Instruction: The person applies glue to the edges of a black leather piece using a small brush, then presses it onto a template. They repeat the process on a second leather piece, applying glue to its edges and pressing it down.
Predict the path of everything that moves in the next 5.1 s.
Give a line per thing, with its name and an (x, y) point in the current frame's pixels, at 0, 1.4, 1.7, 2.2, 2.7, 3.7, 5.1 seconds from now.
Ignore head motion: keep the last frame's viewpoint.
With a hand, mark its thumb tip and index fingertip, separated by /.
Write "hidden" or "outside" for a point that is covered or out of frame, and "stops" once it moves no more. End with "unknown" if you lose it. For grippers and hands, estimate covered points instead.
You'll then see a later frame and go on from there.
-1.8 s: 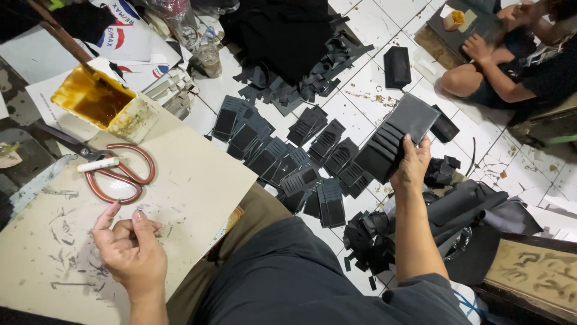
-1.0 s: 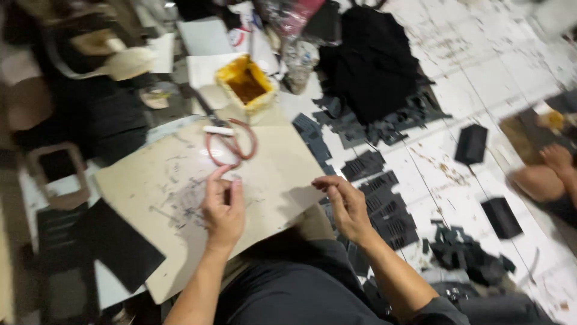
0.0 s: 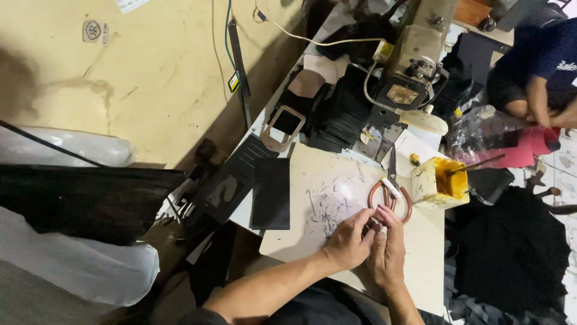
brown leather ID holder frame: (282, 128) (350, 206) (352, 220) (347, 212) (343, 216) stops
left hand: (374, 231)/(377, 212) (335, 190)/(341, 180) (355, 195)/(355, 196) (356, 187)/(355, 189) (381, 120)/(378, 127) (480, 67)/(493, 49) (336, 245)/(336, 248)
right hand: (379, 231)/(377, 212) (370, 233)/(374, 215) (458, 171)/(483, 158) (465, 50)/(488, 6) (453, 41)/(462, 16) (471, 121)/(504, 86) (357, 251)/(380, 208)

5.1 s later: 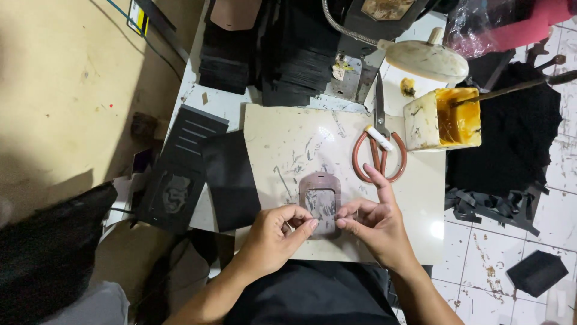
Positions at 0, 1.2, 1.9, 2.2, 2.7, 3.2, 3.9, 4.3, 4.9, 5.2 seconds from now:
left hand: (313, 226)/(314, 228) (300, 214)/(294, 222) (300, 214)/(293, 224) (302, 215)/(293, 223) (300, 218)/(297, 222) stops
right hand: (340, 224)/(364, 166) (345, 212)/(373, 172) (345, 212)/(373, 173) (345, 213)/(374, 173) (346, 212)/(383, 174) (345, 212)/(380, 173) stops

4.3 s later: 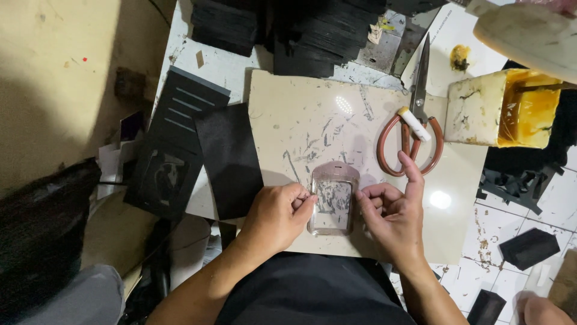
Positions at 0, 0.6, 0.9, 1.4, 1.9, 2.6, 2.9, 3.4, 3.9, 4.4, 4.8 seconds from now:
left hand: (313, 201)/(308, 207) (313, 203)/(308, 208) (313, 202)/(309, 207) (314, 200)/(305, 208) (314, 199)/(303, 208) (316, 198)/(304, 206) (314, 197)/(302, 206) (310, 195)/(301, 179) (312, 200)/(323, 175) (318, 197)/(322, 186) (322, 205)/(318, 185)
right hand: (361, 195)/(408, 154) (362, 196)/(409, 154) (362, 196)/(407, 154) (360, 197)/(398, 151) (360, 196)/(398, 151) (358, 196)/(399, 149) (358, 194)/(399, 149) (369, 186)/(414, 136) (372, 172)/(418, 128) (358, 165)/(392, 125) (354, 194)/(368, 143)

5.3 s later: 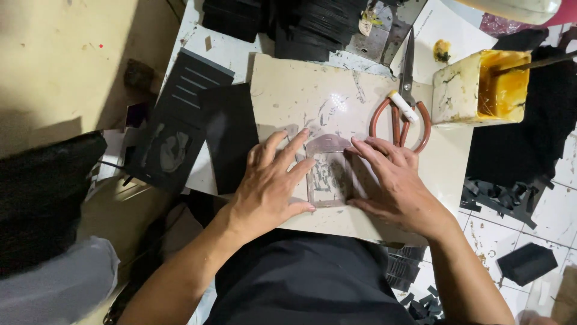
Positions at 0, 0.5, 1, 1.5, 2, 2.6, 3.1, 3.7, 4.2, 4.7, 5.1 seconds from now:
brown leather ID holder frame: (330, 172) (327, 164) (321, 170) (337, 175) (354, 180) (331, 159) (333, 160) (333, 158) (339, 162) (340, 164) (335, 161)
clear plastic sheet: (330, 177) (328, 167) (321, 175) (338, 179) (357, 183) (335, 161) (337, 162) (337, 159) (343, 163) (344, 166) (337, 166)
left hand: (309, 208)/(311, 163) (288, 174)/(287, 145) (249, 168)/(256, 152) (244, 165)/(243, 145) (322, 167)/(319, 147) (305, 153)/(304, 152) (308, 151)/(306, 150) (309, 146)/(306, 144) (327, 162)/(323, 152) (321, 152)/(322, 148) (331, 128)/(335, 123)
right hand: (356, 205)/(355, 133) (359, 205)/(342, 135) (343, 176)/(339, 115) (273, 186)/(274, 127) (434, 146)/(358, 87) (409, 143)/(397, 111) (392, 150)/(395, 113) (386, 153)/(395, 116) (375, 165)/(404, 116) (385, 163)/(408, 122) (370, 191)/(385, 144)

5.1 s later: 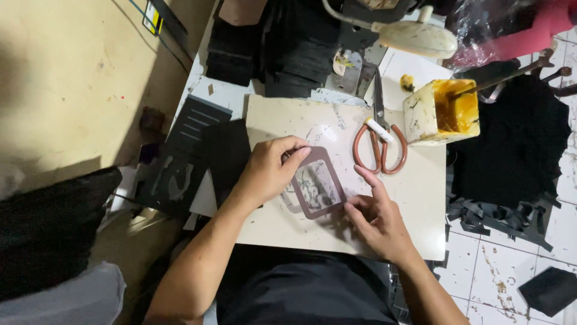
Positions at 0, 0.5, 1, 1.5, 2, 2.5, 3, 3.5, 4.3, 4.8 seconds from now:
brown leather ID holder frame: (316, 182) (311, 184) (311, 184) (312, 181) (327, 179) (333, 193) (322, 207) (317, 208) stops
clear plastic sheet: (318, 186) (313, 188) (313, 188) (313, 185) (330, 183) (337, 193) (324, 206) (319, 207) stops
left hand: (307, 152)/(311, 149) (321, 209)/(311, 159) (316, 208)/(307, 155) (313, 160)/(305, 139) (305, 158)/(303, 159) (315, 192)/(308, 168) (307, 212)/(303, 194) (317, 226)/(304, 196) (315, 227)/(302, 196) (315, 230)/(304, 199)
right hand: (350, 207)/(357, 163) (348, 217)/(333, 196) (338, 207)/(330, 187) (339, 212)/(328, 183) (359, 184)/(377, 146) (361, 185)/(380, 150) (340, 197)/(369, 155) (323, 198)/(351, 150) (337, 191)/(357, 150) (328, 193)/(350, 143)

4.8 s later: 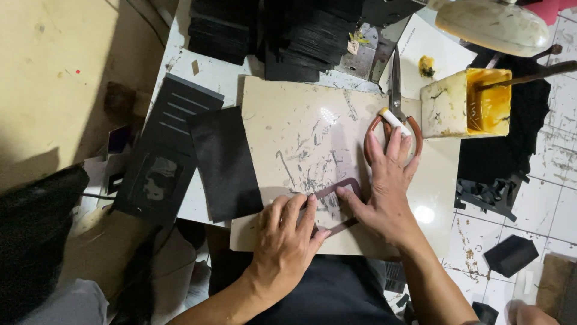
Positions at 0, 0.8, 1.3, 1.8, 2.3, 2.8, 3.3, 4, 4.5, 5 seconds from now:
brown leather ID holder frame: (327, 209) (327, 209) (327, 209) (327, 209) (335, 217) (306, 198) stops
clear plastic sheet: (329, 209) (329, 209) (329, 209) (329, 209) (339, 217) (308, 204) (307, 199) stops
left hand: (326, 233)/(315, 199) (321, 232)/(311, 197) (323, 232)/(312, 198) (326, 230)/(306, 191) (315, 216)/(315, 202) (311, 177)/(317, 149) (313, 227)/(300, 162) (312, 232)/(298, 159) (307, 236)/(296, 157) (238, 190)/(231, 168)
right hand: (340, 190)/(369, 134) (337, 190)/(364, 133) (345, 186)/(370, 134) (358, 183)/(378, 136) (377, 199)/(389, 163) (362, 226)/(360, 190) (352, 249)/(342, 238) (341, 241)/(337, 226) (353, 234)/(349, 219) (299, 161)/(297, 125)

